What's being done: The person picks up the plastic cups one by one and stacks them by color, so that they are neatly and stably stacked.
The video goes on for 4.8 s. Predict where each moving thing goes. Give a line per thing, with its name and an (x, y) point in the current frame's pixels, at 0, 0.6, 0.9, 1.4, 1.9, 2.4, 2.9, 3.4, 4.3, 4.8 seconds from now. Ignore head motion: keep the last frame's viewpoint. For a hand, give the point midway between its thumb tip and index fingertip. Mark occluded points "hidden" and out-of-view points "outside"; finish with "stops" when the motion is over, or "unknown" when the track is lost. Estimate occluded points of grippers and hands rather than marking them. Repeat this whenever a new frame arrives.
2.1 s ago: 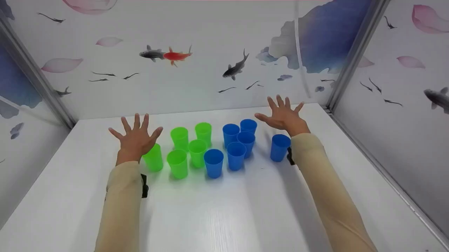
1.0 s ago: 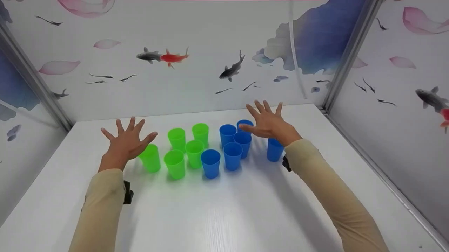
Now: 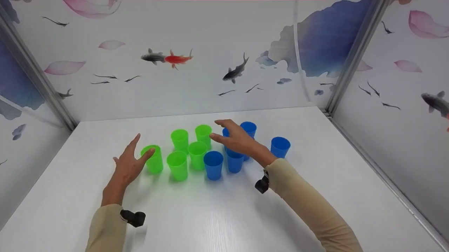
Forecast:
green plastic cup: (198, 155) (198, 155) (198, 155) (197, 155) (198, 151) (190, 137) (171, 133) (153, 138) (151, 153) (151, 153)
left hand: (151, 143) (153, 151) stops
right hand: (217, 129) (202, 140) (200, 144) (200, 148) (199, 146) (190, 132) (172, 128) (155, 132) (153, 146) (159, 140)

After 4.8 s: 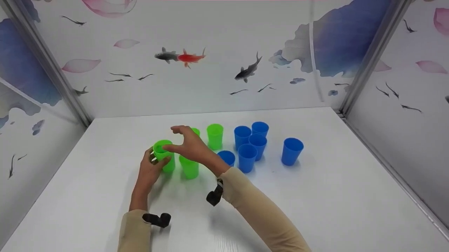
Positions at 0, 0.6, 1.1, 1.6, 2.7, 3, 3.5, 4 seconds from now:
green plastic cup: (189, 167) (189, 167) (189, 167) (189, 164) (184, 159) (181, 154) (171, 137) (159, 133)
right hand: (172, 139) (187, 145) (189, 152) (191, 157) (185, 154) (182, 148) (171, 133) (160, 127)

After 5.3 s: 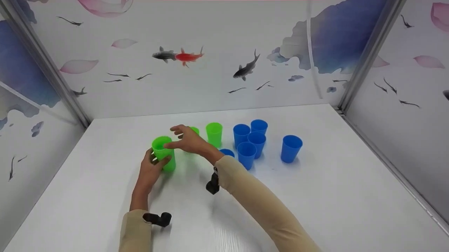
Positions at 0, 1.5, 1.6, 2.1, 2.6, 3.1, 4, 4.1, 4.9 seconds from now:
green plastic cup: (215, 134) (215, 134) (215, 134) (214, 135) (211, 130) (200, 125) (165, 123) (162, 124) (161, 142)
right hand: (172, 138) (215, 127) (216, 128) (218, 129) (214, 125) (202, 120) (167, 116) (164, 117) (163, 136)

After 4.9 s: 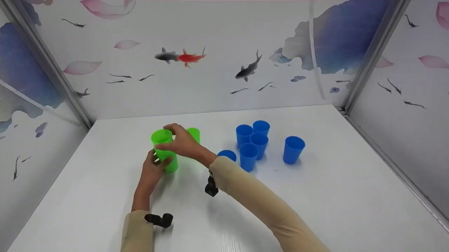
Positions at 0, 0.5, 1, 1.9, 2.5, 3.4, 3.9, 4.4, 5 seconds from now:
green plastic cup: (194, 135) (194, 135) (194, 135) (194, 135) (191, 139) (180, 119) (165, 118) (159, 127) (162, 140)
right hand: (165, 137) (171, 136) (185, 127) (194, 131) (194, 134) (182, 113) (167, 110) (160, 120) (165, 133)

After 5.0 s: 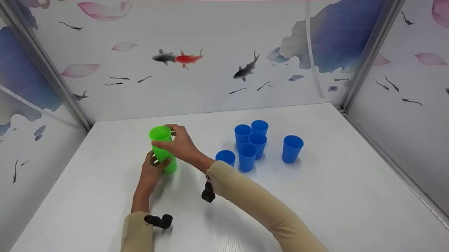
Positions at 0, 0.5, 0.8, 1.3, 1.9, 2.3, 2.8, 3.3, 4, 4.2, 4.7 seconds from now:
right hand: (163, 134) (170, 134) (178, 132) (204, 139) (250, 131) (278, 124) (296, 128) (294, 139) stops

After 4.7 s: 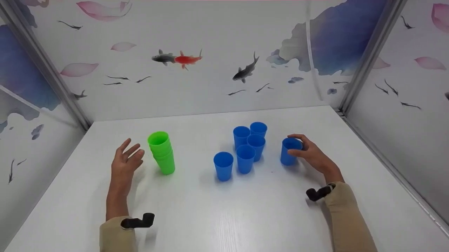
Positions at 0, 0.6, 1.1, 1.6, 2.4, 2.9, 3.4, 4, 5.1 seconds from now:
blue plastic cup: (224, 167) (224, 167) (224, 167) (224, 167) (224, 167) (224, 165) (226, 153) (241, 133) (289, 119)
left hand: (142, 145) (138, 133) (168, 134) (208, 145) (223, 159) (227, 158) (229, 147) (245, 127) (291, 112)

